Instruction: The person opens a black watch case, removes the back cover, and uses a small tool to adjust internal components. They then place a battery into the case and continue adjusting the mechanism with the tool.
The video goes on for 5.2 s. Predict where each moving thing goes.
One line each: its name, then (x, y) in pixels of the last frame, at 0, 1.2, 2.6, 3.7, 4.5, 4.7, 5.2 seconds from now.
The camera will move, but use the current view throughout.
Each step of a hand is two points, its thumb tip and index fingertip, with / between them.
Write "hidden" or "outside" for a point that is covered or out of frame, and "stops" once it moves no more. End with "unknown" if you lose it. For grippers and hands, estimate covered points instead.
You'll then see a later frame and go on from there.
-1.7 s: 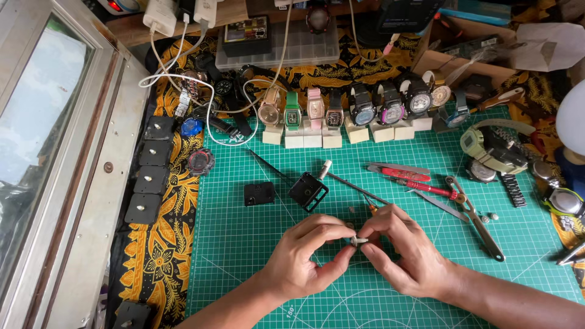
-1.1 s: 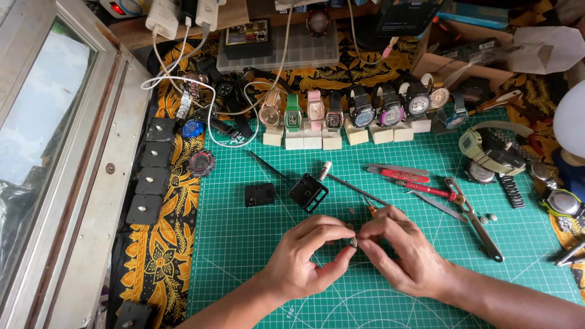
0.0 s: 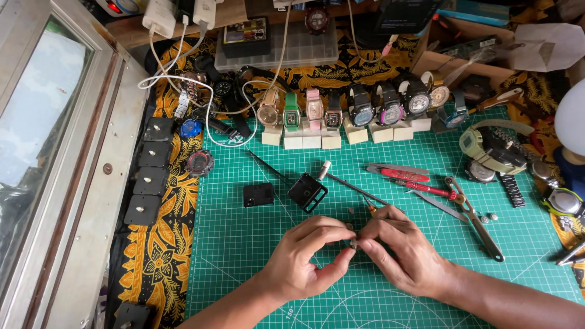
black square clock movement case: (307, 193) (307, 193) (307, 193) (307, 193) (308, 190) (312, 191) (336, 215)
white plastic gear with hollow hub: (354, 243) (355, 245) (356, 243) (365, 232) (371, 227) (366, 223) (353, 219)
small white gear with long shaft: (352, 244) (353, 246) (352, 243) (342, 233) (346, 234) (346, 234) hidden
left hand: (353, 252)/(354, 236) (355, 253)/(352, 239) (353, 253)/(353, 235) (336, 237)/(339, 233) (320, 214)/(297, 176) (319, 212)/(301, 180) (344, 240)/(332, 201)
right hand: (365, 245)/(360, 248) (366, 244)/(360, 247) (365, 246)/(364, 246) (369, 237)/(372, 231) (367, 231)/(368, 226) (364, 232)/(363, 223) (359, 232)/(353, 211)

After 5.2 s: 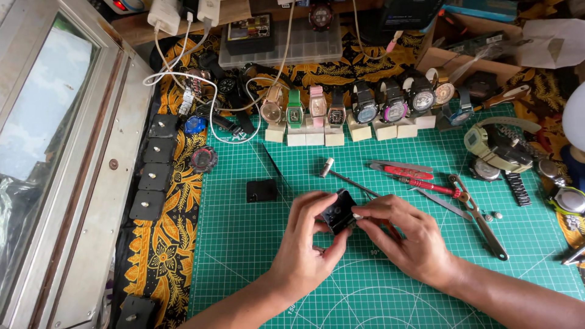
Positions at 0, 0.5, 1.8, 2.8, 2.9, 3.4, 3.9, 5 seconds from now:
black square clock movement case: (339, 211) (351, 219) (296, 183) (299, 184) (299, 184) (297, 185) (298, 184) (291, 186)
white plastic gear with hollow hub: (356, 216) hidden (297, 182) (300, 183) (301, 183) (299, 183) stops
left hand: (347, 236)/(335, 197) (354, 245)/(349, 205) (307, 201)/(285, 170) (309, 204)/(289, 173) (308, 204)/(289, 173) (303, 203)/(288, 175) stops
right hand: (362, 228)/(356, 208) (361, 234)/(360, 217) (356, 239)/(351, 234) (349, 230)/(344, 220) (358, 227)/(346, 219) (353, 230)/(346, 209) (365, 222)/(354, 215) (348, 237)/(342, 223)

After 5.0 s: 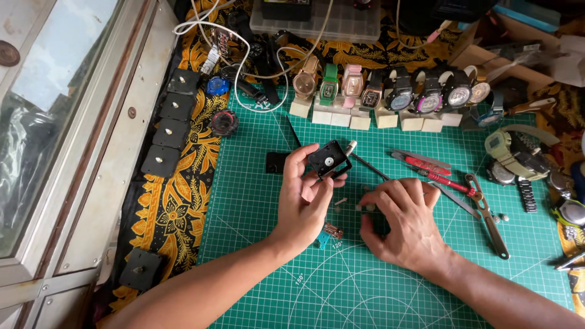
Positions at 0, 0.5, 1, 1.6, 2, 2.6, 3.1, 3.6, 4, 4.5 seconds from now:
black square clock movement case: (329, 161) (346, 171) (372, 184) (374, 192) (376, 194) (378, 195) stops
white plastic gear with hollow hub: (329, 161) (345, 170) (370, 183) (373, 190) (374, 192) (376, 194) hidden hidden hidden hidden
small translucent gear: (369, 207) (376, 187) (388, 181) (379, 193) (377, 196) (404, 189) (377, 199) (373, 195) (374, 195) (373, 204)
left hand: (331, 179)/(320, 148) (342, 192)/(336, 154) (371, 214)/(364, 167) (376, 223)/(368, 175) (379, 224)/(370, 178) (380, 229)/(367, 181) (381, 227)/(372, 184) (378, 226)/(369, 183) (376, 226)/(369, 184) (376, 226)/(373, 188)
right hand: (367, 220)/(363, 206) (383, 189)/(380, 186) (394, 186)/(394, 181) (386, 196)/(387, 190) (387, 200)/(390, 197) (412, 193)/(417, 193) (382, 208)/(387, 199) (380, 209)/(377, 200) (381, 212)/(378, 204) (374, 212)/(380, 204)

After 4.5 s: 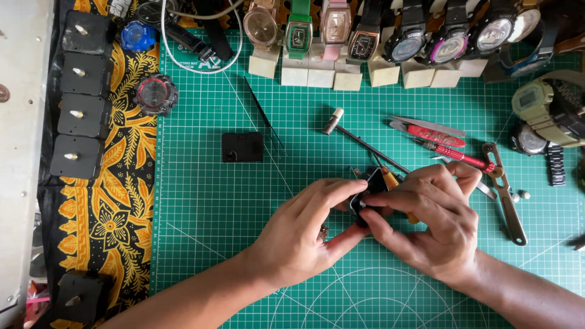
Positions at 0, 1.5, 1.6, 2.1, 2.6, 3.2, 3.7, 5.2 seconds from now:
right hand: (364, 213)/(373, 202) (373, 210)/(372, 203) (375, 210)/(373, 204) (373, 209)/(375, 200) (372, 206)/(373, 197) (372, 211)/(375, 204) (376, 211)/(374, 202) (377, 227)/(371, 199)

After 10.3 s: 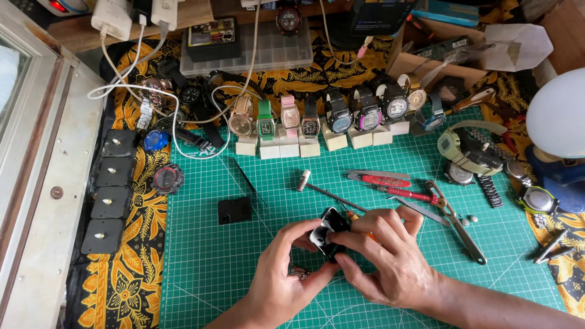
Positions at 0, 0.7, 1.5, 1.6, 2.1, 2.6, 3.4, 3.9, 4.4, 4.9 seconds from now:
black square clock movement case: (330, 234) (331, 234) (330, 234) (330, 234) (331, 233) (330, 233) (329, 232) (328, 232) (324, 227) (296, 206)
small translucent gear: (329, 236) (331, 235) (329, 236) (331, 235) (331, 235) (329, 235) (327, 234) (328, 235) (322, 229) (294, 208)
left hand: (337, 266)/(319, 224) (339, 267)/(319, 223) (338, 266)/(320, 223) (337, 266)/(319, 223) (337, 266)/(319, 224) (337, 265)/(318, 223) (337, 263)/(316, 221) (336, 262)/(315, 222) (333, 258)/(309, 215) (308, 233)/(282, 195)
right hand: (340, 260)/(334, 237) (340, 259)/(337, 238) (340, 260)/(333, 236) (340, 259)/(338, 238) (341, 258)/(336, 239) (339, 259)/(334, 238) (340, 258)/(329, 234) (341, 260)/(332, 233) (339, 258)/(341, 232) (332, 247)/(326, 228)

